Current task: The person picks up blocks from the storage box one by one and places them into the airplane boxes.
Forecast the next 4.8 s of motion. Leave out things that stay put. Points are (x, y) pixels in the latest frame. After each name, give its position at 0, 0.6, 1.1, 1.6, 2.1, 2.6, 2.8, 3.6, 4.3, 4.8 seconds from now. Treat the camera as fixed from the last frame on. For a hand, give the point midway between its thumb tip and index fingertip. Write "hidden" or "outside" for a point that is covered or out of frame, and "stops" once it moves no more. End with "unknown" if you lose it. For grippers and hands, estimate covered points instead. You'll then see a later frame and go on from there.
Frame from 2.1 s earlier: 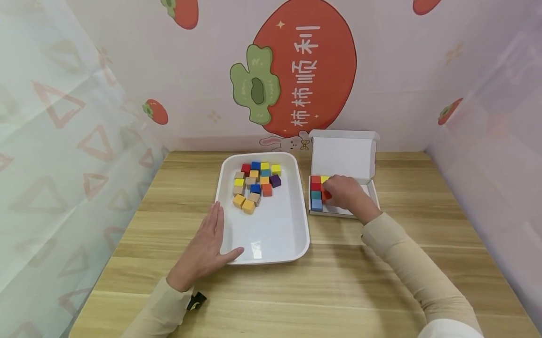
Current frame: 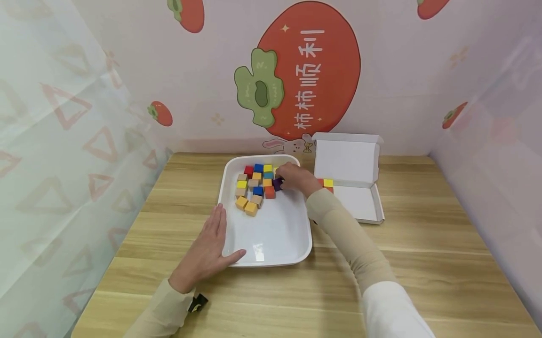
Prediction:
purple cube: (278, 184) (287, 182) (312, 180) (331, 199) (332, 206) stops
right hand: (278, 186) (289, 184) (315, 185) (335, 203) (336, 210) (334, 212) (332, 211) (279, 191) (271, 195) (270, 193)

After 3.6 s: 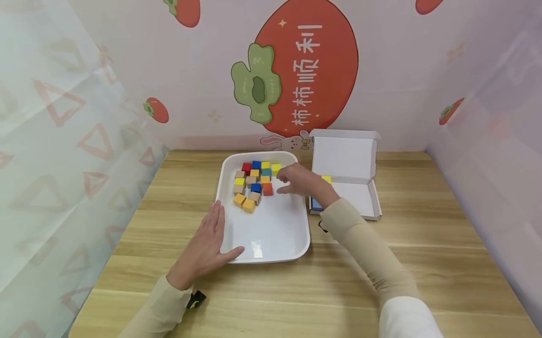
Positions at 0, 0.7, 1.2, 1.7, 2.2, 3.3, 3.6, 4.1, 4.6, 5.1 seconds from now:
red-orange cube: (268, 189) (267, 189) (268, 189) (296, 177) (337, 176) (336, 182) stops
right hand: (277, 188) (269, 192) (268, 190) (299, 180) (341, 178) (340, 184) (332, 175) (287, 170) (278, 172) (278, 174)

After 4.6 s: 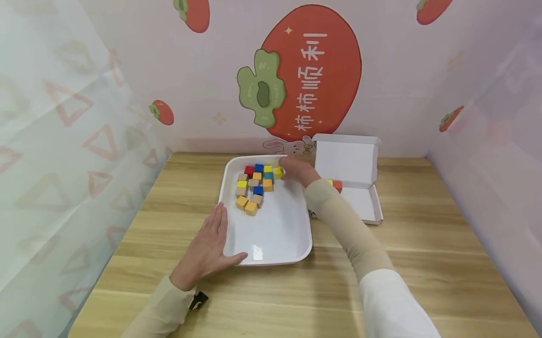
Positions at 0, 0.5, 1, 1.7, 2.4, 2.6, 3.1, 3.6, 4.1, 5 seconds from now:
yellow cube: (279, 173) (277, 175) (279, 176) (318, 177) (340, 191) stops
right hand: (281, 175) (280, 176) (280, 176) (322, 179) (345, 192) (343, 194) (339, 194) (297, 176) (276, 175) (268, 185)

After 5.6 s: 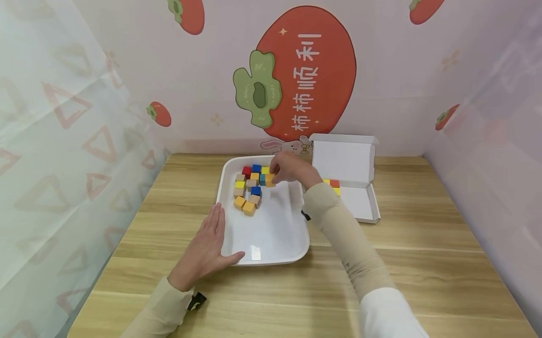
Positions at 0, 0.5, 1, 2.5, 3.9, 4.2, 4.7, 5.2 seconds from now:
light orange cube: (270, 179) (302, 177) (334, 188) (335, 200) stops
blue cube: (256, 191) (256, 191) (256, 191) (256, 191) (255, 191) (257, 189) (270, 186) (307, 188)
right hand: (271, 180) (304, 179) (337, 190) (315, 185) (256, 194) (257, 192) (270, 187) (309, 191)

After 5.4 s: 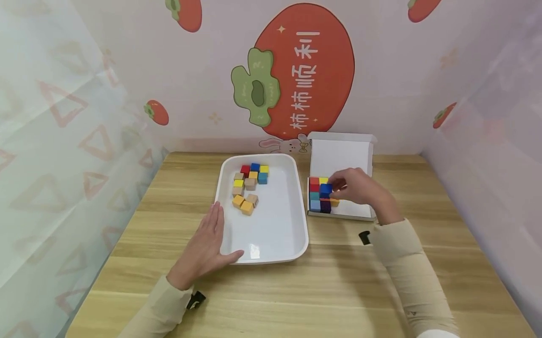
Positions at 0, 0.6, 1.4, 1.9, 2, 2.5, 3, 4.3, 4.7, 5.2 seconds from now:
blue cube: (326, 191) (338, 203) (335, 207) stops
plain wooden cube: (252, 200) (252, 200) (252, 200) (252, 200) (252, 200) (252, 200) (252, 200) (295, 182) (338, 179) (348, 185)
right hand: (329, 192) (343, 205) (342, 212) (333, 201) (325, 196) (271, 185) (252, 199) (293, 185) (336, 181) (347, 184)

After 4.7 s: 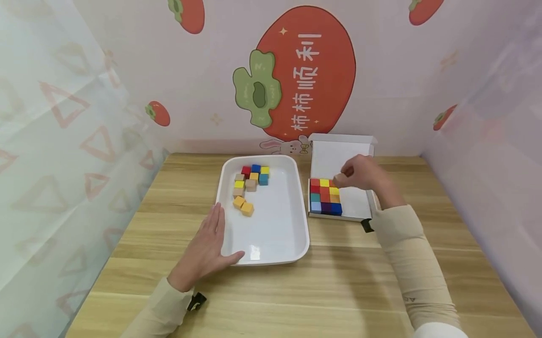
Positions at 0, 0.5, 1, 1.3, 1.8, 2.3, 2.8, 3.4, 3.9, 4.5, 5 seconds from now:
light orange cube: (247, 208) (247, 208) (247, 208) (247, 208) (247, 208) (247, 208) (247, 208) (249, 205) (271, 190) (338, 185) (347, 191)
right hand: (337, 183) (348, 185) (346, 187) (346, 185) (325, 170) (273, 176) (251, 206) (249, 208) (273, 193) (342, 187) (352, 193)

